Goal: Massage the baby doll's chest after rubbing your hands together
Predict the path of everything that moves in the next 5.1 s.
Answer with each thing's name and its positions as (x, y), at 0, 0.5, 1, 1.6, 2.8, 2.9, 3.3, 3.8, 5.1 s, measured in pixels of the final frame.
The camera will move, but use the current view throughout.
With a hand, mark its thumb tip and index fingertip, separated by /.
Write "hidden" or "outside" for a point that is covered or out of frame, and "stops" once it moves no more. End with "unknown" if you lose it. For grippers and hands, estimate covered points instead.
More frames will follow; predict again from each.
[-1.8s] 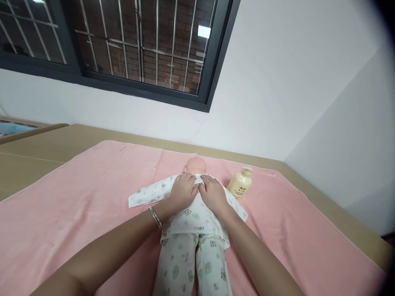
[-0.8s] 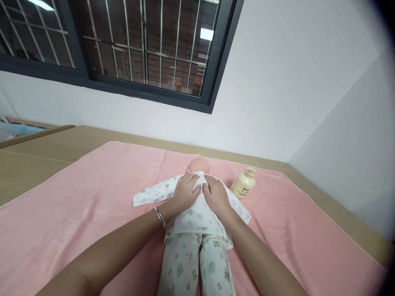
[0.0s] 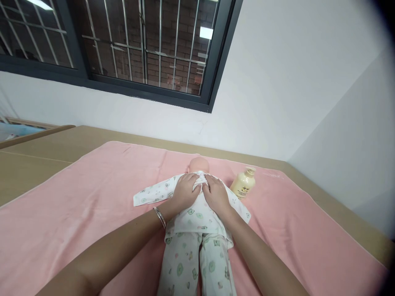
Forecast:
left hand: (198, 184)/(201, 177) (198, 185)/(197, 182) (200, 186)/(200, 187) (198, 185)/(198, 179) (198, 179)/(201, 181) (198, 175)/(201, 180) (198, 180)/(201, 174) (198, 180)/(202, 177) (196, 179)/(199, 175)
right hand: (205, 183)/(204, 175) (205, 185)/(202, 177) (206, 185)/(203, 177) (204, 186)/(202, 179) (206, 185)/(200, 179) (206, 185)/(200, 179) (208, 178)/(207, 182) (207, 183)/(204, 179) (209, 180)/(207, 176)

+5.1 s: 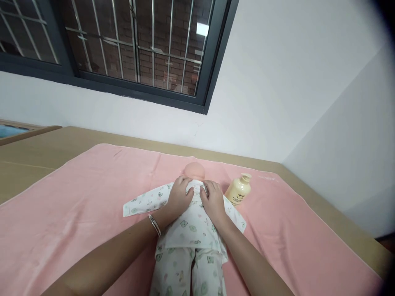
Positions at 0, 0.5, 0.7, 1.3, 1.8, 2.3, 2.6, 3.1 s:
left hand: (190, 187)/(193, 183) (186, 190)/(189, 184) (187, 192)/(189, 184) (189, 190)/(189, 181) (184, 190)/(180, 178) (188, 190)/(184, 178) (215, 172)/(217, 170) (226, 164)/(236, 168)
right hand: (203, 188)/(202, 183) (197, 192)/(197, 181) (204, 188)/(206, 178) (215, 185)/(219, 168) (192, 200)/(192, 183) (203, 195)/(200, 180) (252, 176)/(245, 164) (242, 176)/(235, 179)

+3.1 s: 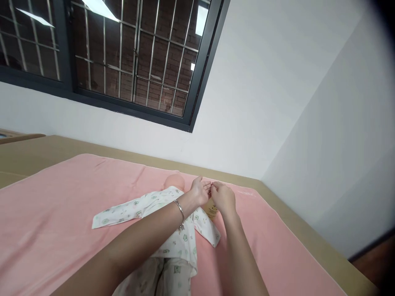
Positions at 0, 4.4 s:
left hand: (203, 176)/(212, 181) (145, 180)/(169, 175)
right hand: (216, 187)/(211, 190) (164, 214)/(168, 182)

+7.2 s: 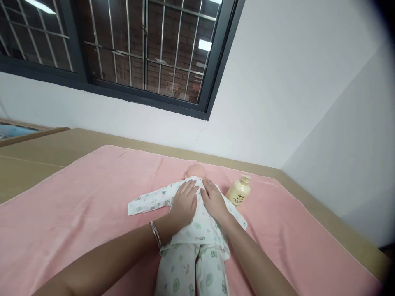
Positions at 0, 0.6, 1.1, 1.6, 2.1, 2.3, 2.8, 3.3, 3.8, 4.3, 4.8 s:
left hand: (194, 196)/(200, 187) (194, 189)/(193, 183) (191, 187)/(193, 180) (194, 195)/(197, 187) (191, 188)/(192, 182) (192, 189)/(193, 182) (195, 194)/(196, 187) (191, 189)/(192, 182) (192, 194)/(193, 184) (191, 189)/(193, 181) (191, 190)/(194, 182)
right hand: (202, 190)/(201, 181) (199, 198)/(201, 189) (194, 202)/(196, 189) (203, 188)/(203, 180) (197, 198)/(198, 187) (200, 192)/(201, 181) (201, 192)/(201, 182) (201, 199)/(198, 197) (202, 193)/(202, 183) stops

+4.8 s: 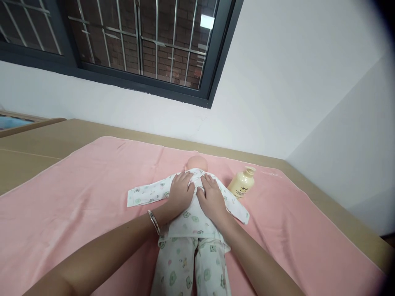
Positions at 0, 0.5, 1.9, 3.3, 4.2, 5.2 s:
left hand: (191, 182)/(194, 174) (192, 184)/(194, 175) (191, 182)/(192, 175) (190, 193)/(195, 180) (193, 196)/(198, 181) (187, 183)/(188, 171)

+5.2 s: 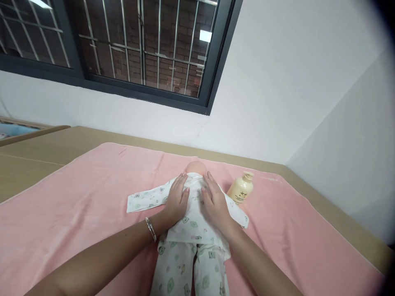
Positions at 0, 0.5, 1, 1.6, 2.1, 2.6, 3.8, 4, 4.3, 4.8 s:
left hand: (187, 188)/(188, 176) (186, 189)/(187, 176) (187, 189)/(189, 179) (192, 202)/(192, 201) (181, 199)/(186, 205) (182, 210)/(185, 214) (196, 242)/(182, 238) (192, 236)/(187, 245) (193, 259)/(179, 260) (206, 279)/(192, 274)
right hand: (203, 188)/(203, 175) (197, 195)/(196, 181) (196, 198)/(193, 185) (211, 203)/(211, 202) (213, 205)/(219, 209) (222, 216)/(226, 217) (226, 238)/(236, 235) (226, 234)/(237, 234) (227, 240)/(235, 238) (221, 232)/(211, 226)

